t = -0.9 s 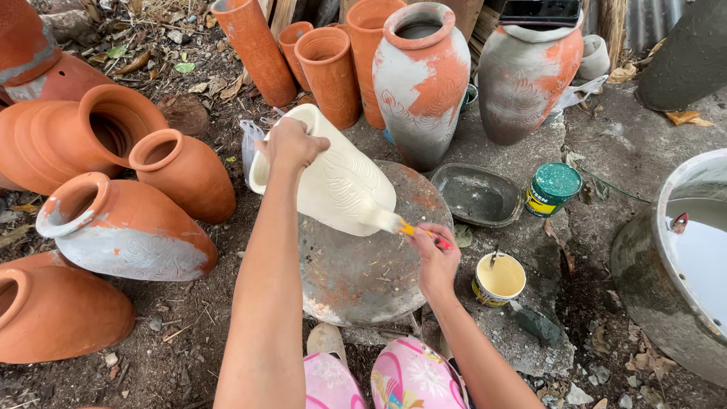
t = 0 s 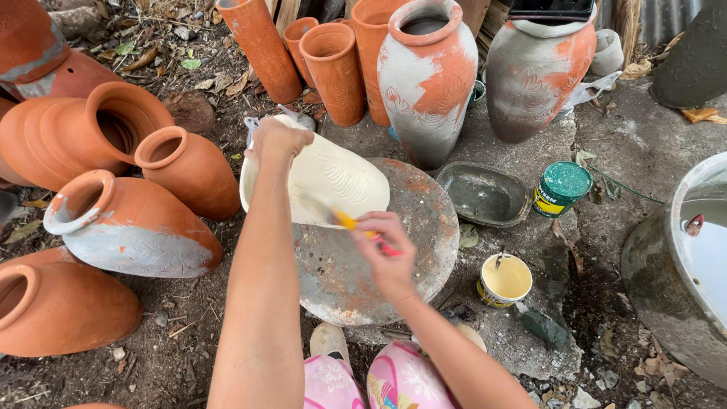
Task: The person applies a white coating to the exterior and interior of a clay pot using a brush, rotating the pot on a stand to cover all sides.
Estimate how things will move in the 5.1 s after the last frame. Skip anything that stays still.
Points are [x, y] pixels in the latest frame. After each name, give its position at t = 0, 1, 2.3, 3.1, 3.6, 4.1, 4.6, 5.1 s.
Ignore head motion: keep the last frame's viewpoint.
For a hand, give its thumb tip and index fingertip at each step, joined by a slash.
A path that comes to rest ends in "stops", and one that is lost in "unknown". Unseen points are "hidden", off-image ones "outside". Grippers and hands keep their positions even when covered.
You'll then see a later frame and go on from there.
white-coated cylindrical clay pot: [320, 180] [313, 179] [331, 181] [342, 202] [342, 202] [342, 202] [342, 202] [340, 188]
paintbrush with yellow and red handle: [348, 222] [367, 236] [388, 263] [377, 290] [358, 291] [376, 252] [367, 270] [386, 252]
left hand: [310, 141]/[289, 137] [294, 133]/[274, 133] [330, 157]/[315, 150] [261, 222]/[251, 225] [283, 303]/[304, 306] [297, 314]/[331, 312] [270, 251]/[269, 247] [300, 202]/[313, 178]
right hand: [358, 240]/[362, 234] [374, 249]/[373, 243] [396, 281]/[395, 275] [396, 307]/[387, 303] [376, 311]/[373, 304] [386, 275]/[386, 268] [382, 287]/[373, 281] [399, 274]/[392, 270]

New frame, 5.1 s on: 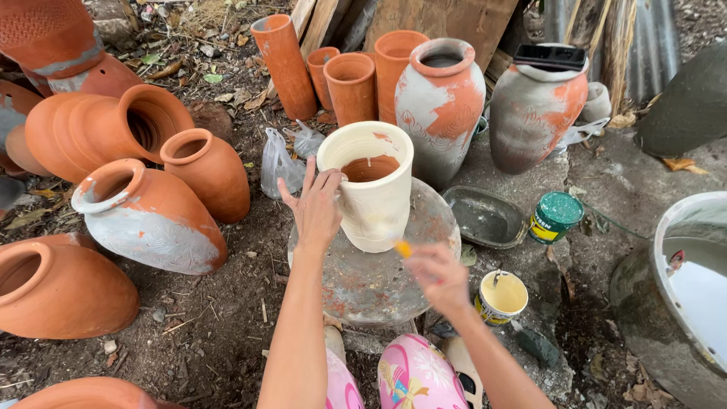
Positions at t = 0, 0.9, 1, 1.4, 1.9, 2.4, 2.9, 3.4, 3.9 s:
paintbrush with yellow and red handle: [402, 248] [397, 253] [422, 224] [426, 237] [437, 225] [437, 234] [454, 170] [518, 277] [536, 286]
left hand: [327, 199]/[342, 179] [366, 192]/[368, 182] [362, 195]/[366, 166] [336, 193]/[342, 186] [352, 202]/[358, 185] [334, 185]/[332, 158] [311, 214]/[300, 195] [354, 219]/[338, 191] [350, 234]/[329, 210]
right hand: [412, 268]/[407, 263] [407, 273]/[399, 266] [426, 245]/[427, 240] [429, 250]/[436, 246] [439, 238]/[444, 234] [432, 258]/[436, 254] [467, 176]/[477, 165] [518, 276]/[521, 271] [540, 280]/[545, 277]

